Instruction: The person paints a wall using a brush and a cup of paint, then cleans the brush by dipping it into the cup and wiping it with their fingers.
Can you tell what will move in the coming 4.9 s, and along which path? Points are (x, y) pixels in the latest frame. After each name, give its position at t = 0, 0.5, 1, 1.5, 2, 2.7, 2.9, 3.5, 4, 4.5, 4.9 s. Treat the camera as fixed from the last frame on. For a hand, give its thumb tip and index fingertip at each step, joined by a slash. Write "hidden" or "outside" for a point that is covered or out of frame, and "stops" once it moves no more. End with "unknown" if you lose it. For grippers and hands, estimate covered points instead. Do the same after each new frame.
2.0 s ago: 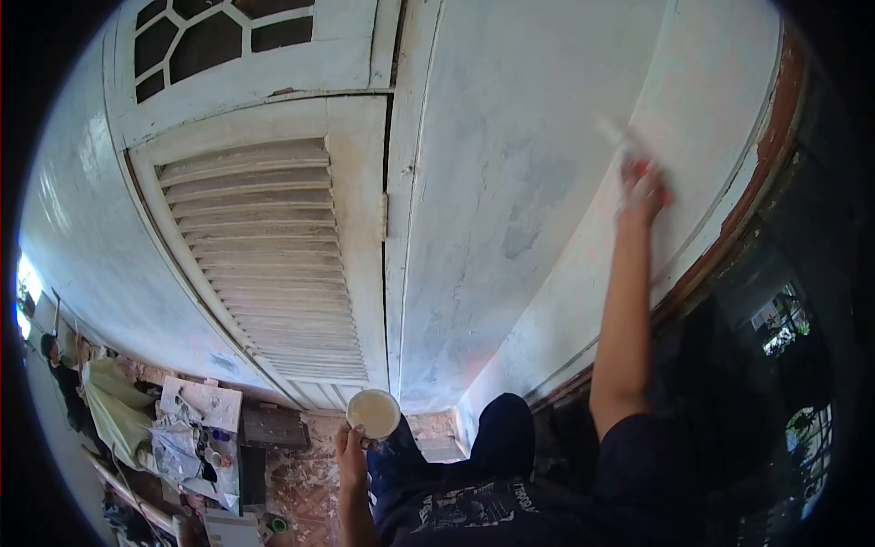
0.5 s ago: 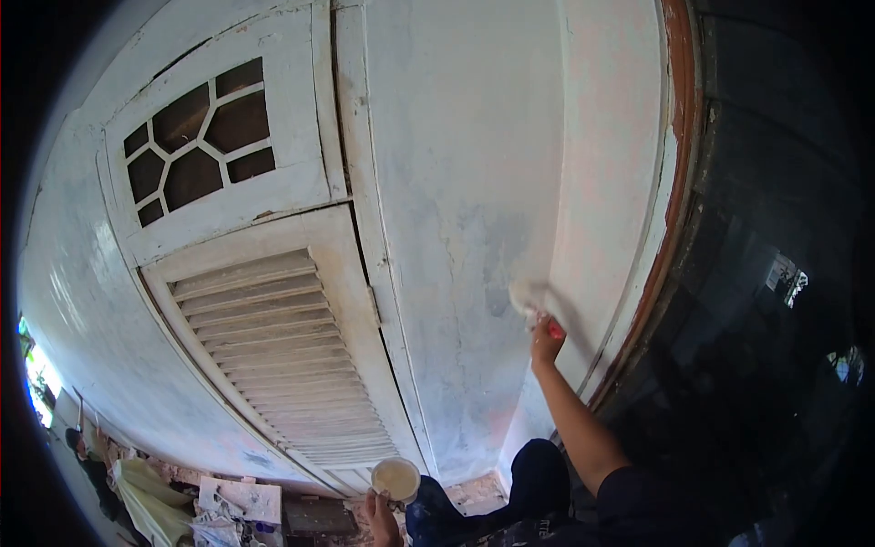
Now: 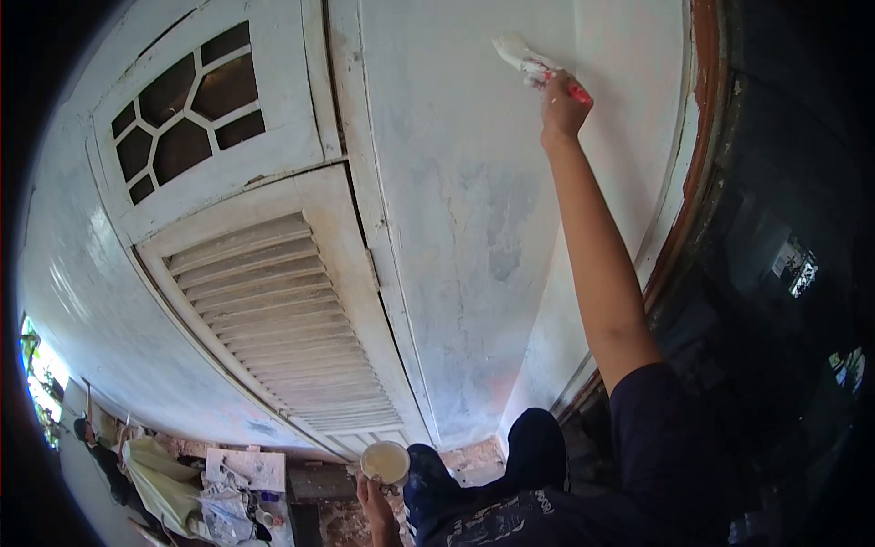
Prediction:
red-handled paintbrush: (541, 70) (527, 249) (521, 149) (521, 144) (498, 267) (487, 390) (477, 411) (482, 435) (485, 444) (476, 452) (446, 465)
plastic cup of paint: (384, 465) (386, 464) (382, 467) (381, 473) (377, 473) (410, 453) (412, 450) (430, 463) (436, 460) (436, 460) (435, 471)
left hand: (373, 476)/(379, 467) (375, 477)/(379, 470) (369, 482)/(375, 476) (369, 487)/(375, 483) (363, 486)/(369, 476) (390, 461)/(400, 458) (391, 459)/(398, 459) (411, 469)/(422, 467) (420, 470)/(427, 460) (425, 469)/(431, 464) (423, 481)/(428, 480)
right hand: (559, 76)/(550, 86) (538, 237)/(533, 249) (527, 156)/(527, 166) (526, 137)/(519, 145) (502, 271)/(499, 272) (492, 393)/(501, 391) (483, 410)/(487, 412) (492, 430)/(492, 431) (493, 443)/(497, 441) (480, 453)/(482, 447) (450, 466)/(452, 456)

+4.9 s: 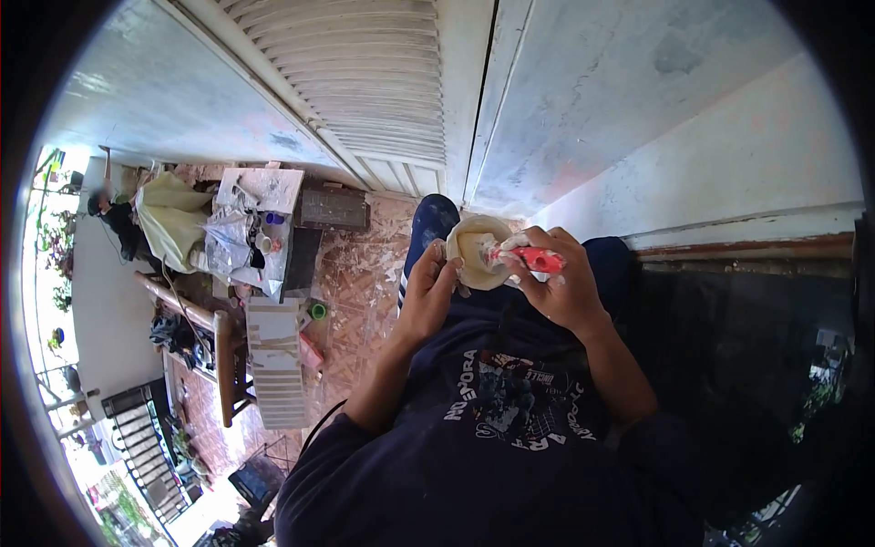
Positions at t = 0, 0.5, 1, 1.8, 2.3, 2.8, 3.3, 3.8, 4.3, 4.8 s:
red-handled paintbrush: (506, 256) (496, 259) (534, 242) (544, 229) (537, 231) (541, 227) (556, 215) (544, 224) (543, 219) (557, 213)
plastic cup of paint: (480, 252) (468, 255) (486, 249) (476, 232) (476, 229) (479, 228) (474, 227) (484, 225) (486, 236) (465, 243)
left hand: (458, 260)/(465, 260) (448, 262)/(455, 264) (464, 255)/(469, 261) (455, 241)/(463, 242) (454, 238)/(462, 242) (452, 239)/(464, 237) (447, 236)/(456, 244) (453, 236)/(466, 236) (454, 239)/(463, 249) (432, 252)/(445, 257)
right hand: (511, 261)/(522, 246) (500, 273)/(507, 253) (543, 229)/(555, 238) (592, 215)/(585, 226) (583, 219)/(571, 224) (580, 217)/(577, 234) (595, 210)/(594, 230) (589, 215)/(587, 238) (591, 217)/(587, 240) (602, 218)/(599, 245)

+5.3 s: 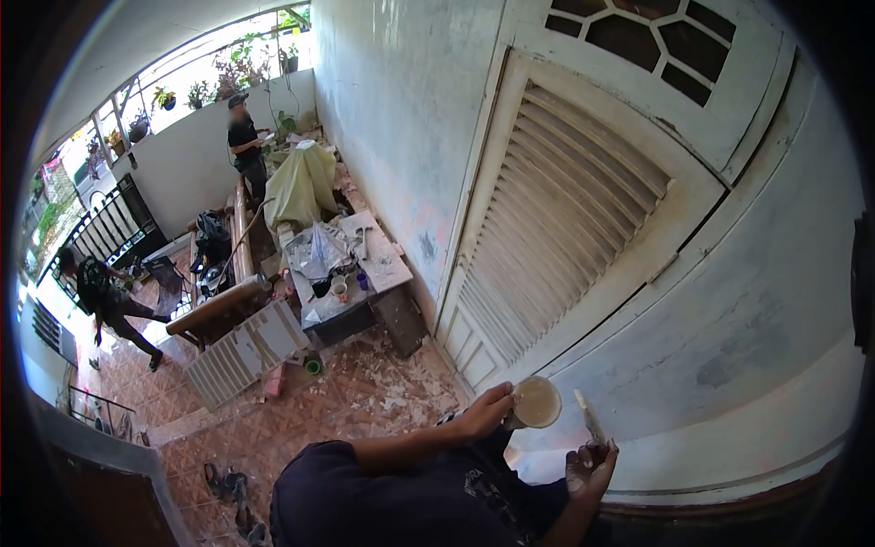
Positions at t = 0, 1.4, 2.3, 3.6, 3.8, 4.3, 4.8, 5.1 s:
red-handled paintbrush: (593, 425) (619, 443) (685, 488) (723, 478) (727, 477) (733, 494) (733, 472) (802, 388)
plastic cup of paint: (532, 405) (486, 289) (537, 329) (517, 329) (506, 321) (506, 325) (495, 318) (484, 309)
left hand: (518, 395)/(520, 404) (463, 282)/(466, 280) (517, 308)/(522, 312) (492, 312)/(500, 313) (479, 304)/(488, 303) (481, 308)/(488, 310) (467, 301)/(475, 299) (457, 296)/(464, 290)
right hand: (615, 442)/(606, 449) (639, 461)/(631, 457) (693, 512)/(686, 507) (723, 512)/(716, 506) (725, 515)/(726, 500) (723, 535)/(724, 523) (728, 512)/(724, 498) (802, 422)/(797, 412)

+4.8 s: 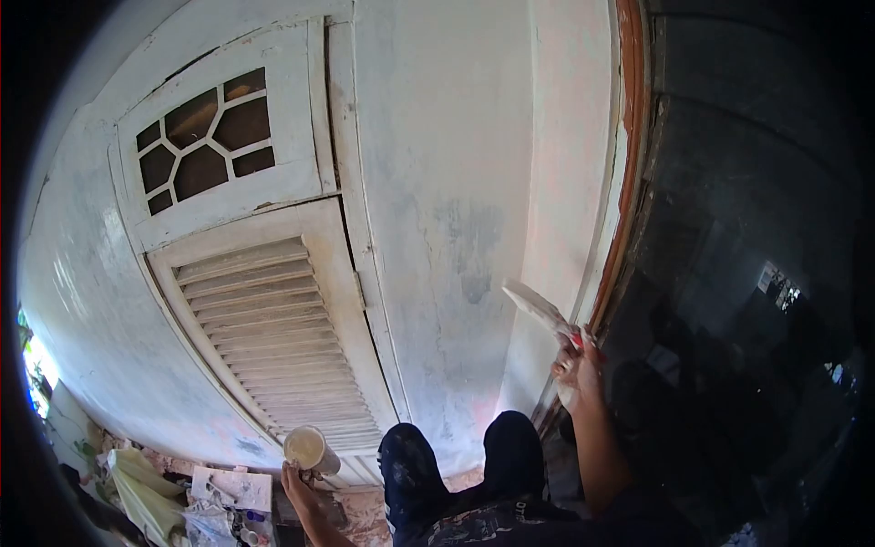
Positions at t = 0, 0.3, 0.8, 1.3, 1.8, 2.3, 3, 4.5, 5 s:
red-handled paintbrush: (550, 317) (522, 221) (521, 116) (524, 239) (531, 209) (513, 166) (496, 314) (520, 218) (514, 279)
plastic cup of paint: (310, 451) (301, 454) (294, 463) (323, 454) (330, 455) (330, 454) (339, 443) (342, 463) (342, 462)
left hand: (285, 464)/(288, 456) (278, 468)/(279, 459) (272, 476)/(270, 469) (303, 464)/(303, 457) (311, 466)/(306, 461) (323, 468)/(316, 460) (319, 453)/(320, 445) (327, 474)/(325, 468) (327, 471)/(321, 466)
right hand: (587, 329)/(572, 330) (552, 231)/(540, 232) (530, 118)/(547, 124) (536, 237)/(529, 238) (533, 214)/(538, 222) (524, 169)/(516, 174) (500, 306)/(500, 305) (526, 224)/(522, 233) (512, 289)/(513, 282)

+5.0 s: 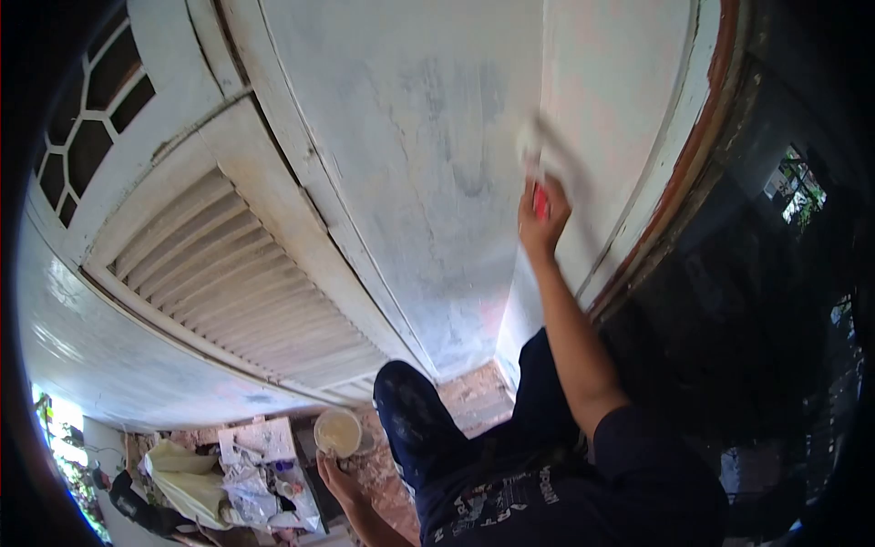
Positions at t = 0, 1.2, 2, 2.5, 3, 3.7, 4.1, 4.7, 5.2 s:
red-handled paintbrush: (535, 167) (516, 243) (497, 214) (563, 56) (516, 254) (421, 329) (332, 159) (397, 292) (437, 340)
plastic cup of paint: (340, 435) (345, 425) (345, 431) (348, 428) (357, 415) (377, 412) (371, 415) (355, 432) (368, 425)
left hand: (326, 453)/(320, 443) (325, 447)/(323, 435) (332, 450)/(326, 439) (333, 449)/(327, 437) (339, 434)/(347, 424) (356, 427)/(366, 425) (353, 434)/(362, 428) (345, 450)/(350, 441) (352, 441)/(360, 436)
right hand: (532, 181)/(533, 172) (518, 246)/(513, 253) (504, 218)/(499, 232) (579, 65)/(565, 69) (526, 245)/(518, 244) (446, 322)/(444, 320) (343, 162)/(336, 152) (403, 292)/(402, 294) (457, 327)/(460, 326)

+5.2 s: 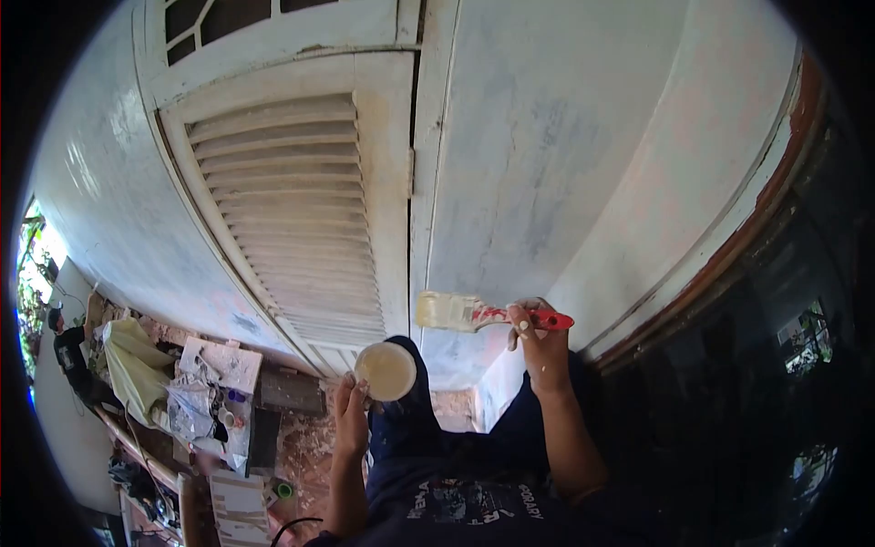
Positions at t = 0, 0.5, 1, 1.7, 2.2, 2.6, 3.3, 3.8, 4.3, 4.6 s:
red-handled paintbrush: (492, 315) (444, 368) (411, 367) (433, 374) (393, 399) (420, 399) (417, 393) (415, 391) (407, 379) (403, 363)
plastic cup of paint: (384, 372) (390, 385) (394, 379) (408, 383) (394, 380) (417, 385) (405, 382) (400, 381) (391, 373) (388, 356)
left hand: (362, 381)/(371, 380) (373, 391)/(380, 393) (376, 385)/(384, 382) (392, 391)/(392, 389) (382, 391)/(384, 385) (400, 394)/(401, 388) (386, 386)/(395, 391) (381, 388)/(388, 392) (373, 379)/(380, 380) (368, 363)/(376, 366)
right hand: (514, 309)/(515, 311) (460, 362)/(461, 361) (409, 376)/(417, 367) (418, 378)/(424, 369) (385, 402)/(385, 391) (414, 408)/(420, 393) (427, 409)/(439, 358) (495, 363)/(490, 348) (489, 372)/(485, 353) (477, 369)/(474, 355)

